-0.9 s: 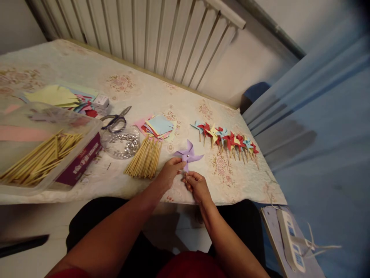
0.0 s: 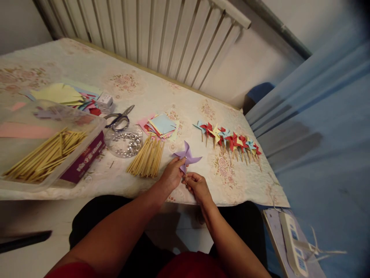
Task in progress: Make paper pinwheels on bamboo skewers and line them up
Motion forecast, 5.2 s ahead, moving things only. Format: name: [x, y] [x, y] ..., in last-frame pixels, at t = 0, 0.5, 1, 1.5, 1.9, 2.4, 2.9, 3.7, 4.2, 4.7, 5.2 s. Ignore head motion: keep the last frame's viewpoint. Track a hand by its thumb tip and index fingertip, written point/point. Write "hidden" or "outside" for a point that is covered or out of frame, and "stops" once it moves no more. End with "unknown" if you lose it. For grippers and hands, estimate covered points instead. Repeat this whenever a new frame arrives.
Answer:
purple paper pinwheel: [187, 158] [186, 157] [186, 156] [191, 155] [201, 157] [210, 161] stops
left hand: [188, 158]/[184, 160] [188, 158]/[184, 159] [189, 158]/[185, 160] [190, 162]/[187, 164] [188, 172]/[188, 170] [189, 173]/[189, 173] stops
right hand: [185, 179]/[184, 177] [185, 178]/[183, 177] [186, 176]/[184, 177] [190, 177]/[190, 175] [200, 179]/[198, 176] [221, 180]/[218, 180] [234, 170]/[233, 171] [233, 164]/[233, 165] [234, 164]/[233, 165] [230, 163]/[226, 159] [227, 159]/[222, 156]

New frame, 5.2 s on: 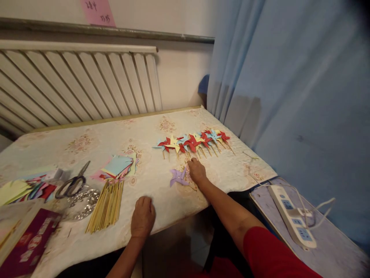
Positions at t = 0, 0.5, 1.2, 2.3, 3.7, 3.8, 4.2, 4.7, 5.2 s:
purple paper pinwheel: [178, 178] [178, 178] [178, 178] [179, 178] [192, 161] [198, 156] [223, 145] [225, 138] [224, 137]
right hand: [192, 166]/[188, 164] [193, 166]/[188, 162] [193, 165]/[190, 162] [197, 185]/[198, 186] [208, 175]/[207, 177] [214, 171]/[212, 174] [231, 161]/[229, 162] [231, 153]/[230, 153] [229, 149]/[230, 150]

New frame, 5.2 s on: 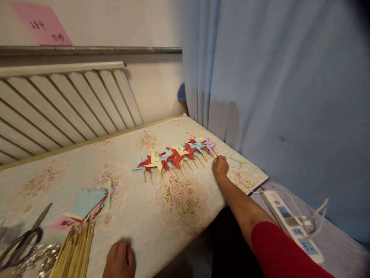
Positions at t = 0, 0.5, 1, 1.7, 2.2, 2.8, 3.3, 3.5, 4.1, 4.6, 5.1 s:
left hand: [130, 248]/[131, 242] [131, 248]/[131, 242] [131, 247]/[131, 243] [131, 247]/[131, 243] [130, 249]/[133, 245] [127, 258]/[131, 258] [126, 251]/[130, 256] [126, 248]/[129, 252] [106, 250]/[109, 253] [79, 264]/[85, 258] [70, 273]/[75, 268]
right hand: [216, 158]/[217, 159] [223, 159]/[224, 159] [223, 158]/[223, 159] [224, 158]/[224, 159] [229, 167]/[227, 166] [190, 207]/[189, 209] [171, 217]/[171, 219] stops

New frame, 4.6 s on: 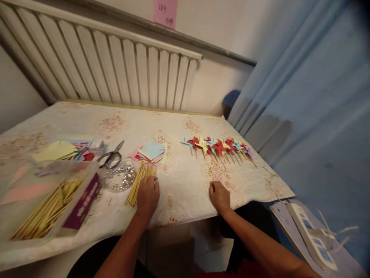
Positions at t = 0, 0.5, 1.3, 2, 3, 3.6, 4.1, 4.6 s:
bamboo skewer: hidden hidden [159, 176] [165, 179] [195, 193] [190, 192] [190, 192] [183, 187]
left hand: [155, 182]/[157, 181] [148, 185]/[148, 185] [160, 188]/[161, 189] [164, 191]/[166, 191] [187, 198]/[188, 198] [177, 195]/[177, 195] [174, 191]/[177, 193] [175, 179]/[175, 178]
right hand: [213, 186]/[211, 186] [213, 186]/[212, 187] [213, 186]/[212, 186] [213, 187]/[212, 186] [207, 192]/[204, 187] [205, 193]/[202, 187] [205, 193]/[202, 191] [194, 193]/[193, 195]

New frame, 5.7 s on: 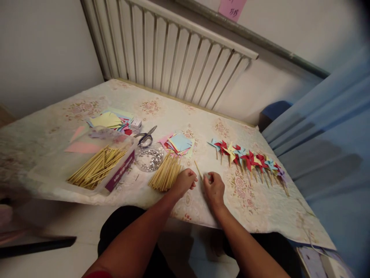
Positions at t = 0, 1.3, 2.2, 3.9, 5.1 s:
light blue paper square: [181, 142] [179, 141] [179, 140] [196, 173] [196, 173]
left hand: [197, 176]/[196, 178] [193, 174]/[193, 175] [193, 173]/[193, 175] [195, 169]/[193, 165] [187, 162]/[186, 164]
right hand: [206, 175]/[208, 175] [183, 150]/[180, 143] [185, 143]/[181, 142] [198, 168]/[198, 166] [198, 169]/[199, 168]

